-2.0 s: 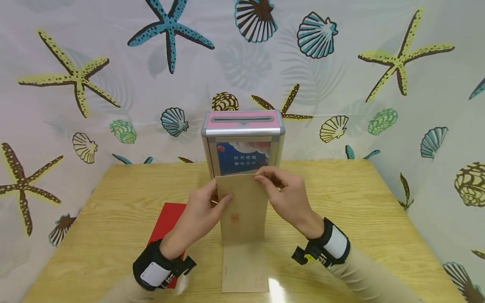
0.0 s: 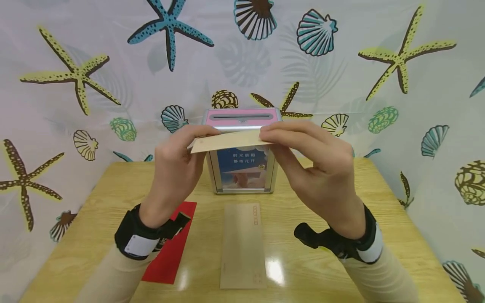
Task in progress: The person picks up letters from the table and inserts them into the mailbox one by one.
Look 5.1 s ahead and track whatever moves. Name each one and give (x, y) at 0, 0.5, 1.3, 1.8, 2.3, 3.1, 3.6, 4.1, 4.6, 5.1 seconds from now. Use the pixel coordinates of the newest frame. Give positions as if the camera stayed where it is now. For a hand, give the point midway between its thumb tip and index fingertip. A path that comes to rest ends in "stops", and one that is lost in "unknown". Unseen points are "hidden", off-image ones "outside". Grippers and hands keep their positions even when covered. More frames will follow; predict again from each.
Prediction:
brown envelope with orange stamp: (233, 141) (238, 108) (239, 108) (239, 105) (242, 106) (243, 105) (246, 107) stops
left hand: (218, 136) (221, 102) (220, 105) (222, 101) (226, 103) (223, 97) (226, 99) (227, 104) (227, 109) (231, 112)
right hand: (266, 139) (276, 102) (268, 96) (271, 92) (274, 94) (272, 93) (274, 95) (272, 102) (270, 104) (268, 108)

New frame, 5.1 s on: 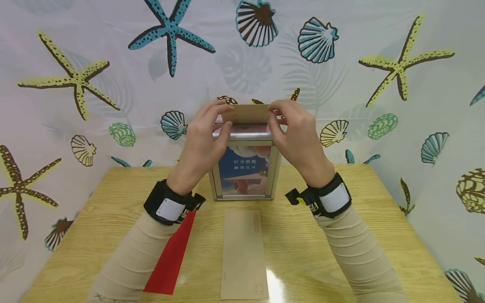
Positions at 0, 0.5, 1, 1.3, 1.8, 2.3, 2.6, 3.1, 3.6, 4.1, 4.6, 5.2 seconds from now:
brown envelope with red printed boxes: (244, 252) (244, 252) (244, 252) (244, 252) (244, 252) (242, 253) (242, 254) (241, 249) (244, 231) (245, 221) (242, 232) (226, 245)
left hand: (233, 118) (237, 133) (243, 196) (241, 224) (236, 243) (234, 250) (235, 251) (232, 241) (230, 227) (230, 235) (229, 243) (213, 256)
right hand: (270, 114) (270, 129) (263, 180) (259, 205) (263, 213) (257, 213) (258, 213) (259, 209) (267, 196) (269, 195) (268, 219) (253, 230)

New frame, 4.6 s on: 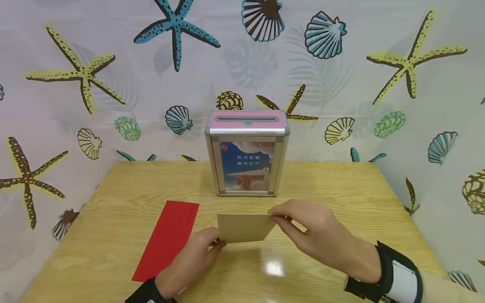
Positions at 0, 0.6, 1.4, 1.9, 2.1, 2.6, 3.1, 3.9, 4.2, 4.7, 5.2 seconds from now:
brown envelope with red printed boxes: (245, 228) (228, 241) (241, 170) (248, 119) (247, 112) (247, 107) (248, 102) (243, 100) (244, 101) (247, 100) (250, 97)
left hand: (231, 239) (215, 250) (216, 181) (230, 130) (230, 119) (233, 108) (232, 106) (230, 106) (227, 96) (227, 83) (227, 81)
right hand: (270, 216) (255, 227) (258, 168) (267, 121) (271, 114) (279, 103) (277, 98) (277, 87) (278, 86) (282, 84) (284, 82)

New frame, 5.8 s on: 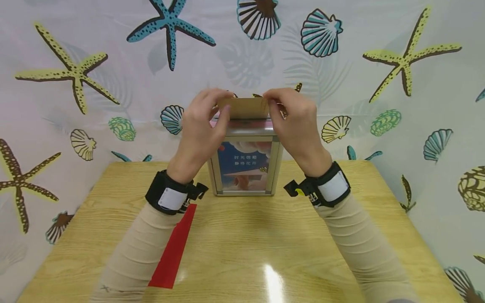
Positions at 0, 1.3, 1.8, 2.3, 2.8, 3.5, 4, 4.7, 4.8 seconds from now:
red envelope: (176, 246) (176, 246) (176, 246) (169, 241) (176, 243) (240, 260) (247, 260) stops
left hand: (233, 103) (216, 155) (206, 215) (181, 224) (175, 237) (236, 243) (243, 245) (240, 239) (239, 236)
right hand: (269, 99) (262, 163) (270, 206) (276, 223) (278, 233) (268, 237) (259, 222) (262, 221) (264, 222)

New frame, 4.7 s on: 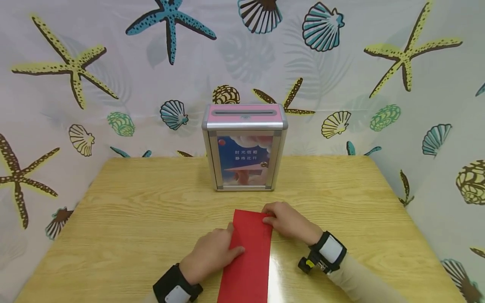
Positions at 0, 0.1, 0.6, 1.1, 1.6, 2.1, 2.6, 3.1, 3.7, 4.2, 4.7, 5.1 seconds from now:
red envelope: (249, 255) (249, 255) (259, 254) (258, 232) (257, 219) (257, 210) (251, 206) (246, 199) (245, 179) (244, 155) (247, 130) (252, 109)
left hand: (241, 235) (240, 231) (244, 225) (244, 234) (240, 237) (238, 223) (236, 207) (235, 191) (232, 174) (235, 150) (236, 129) (239, 113)
right hand: (262, 217) (264, 218) (271, 214) (276, 192) (279, 189) (272, 199) (270, 200) (265, 191) (263, 173) (270, 146) (274, 124) (279, 108)

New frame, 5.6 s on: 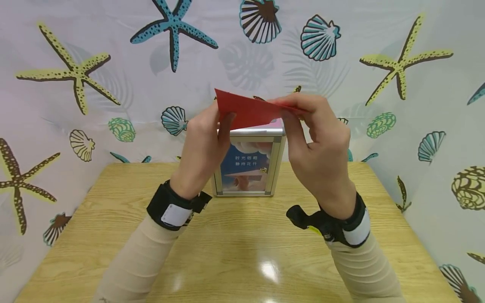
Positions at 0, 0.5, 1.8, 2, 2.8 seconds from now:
right hand: (281, 109) (275, 111) (267, 104) stops

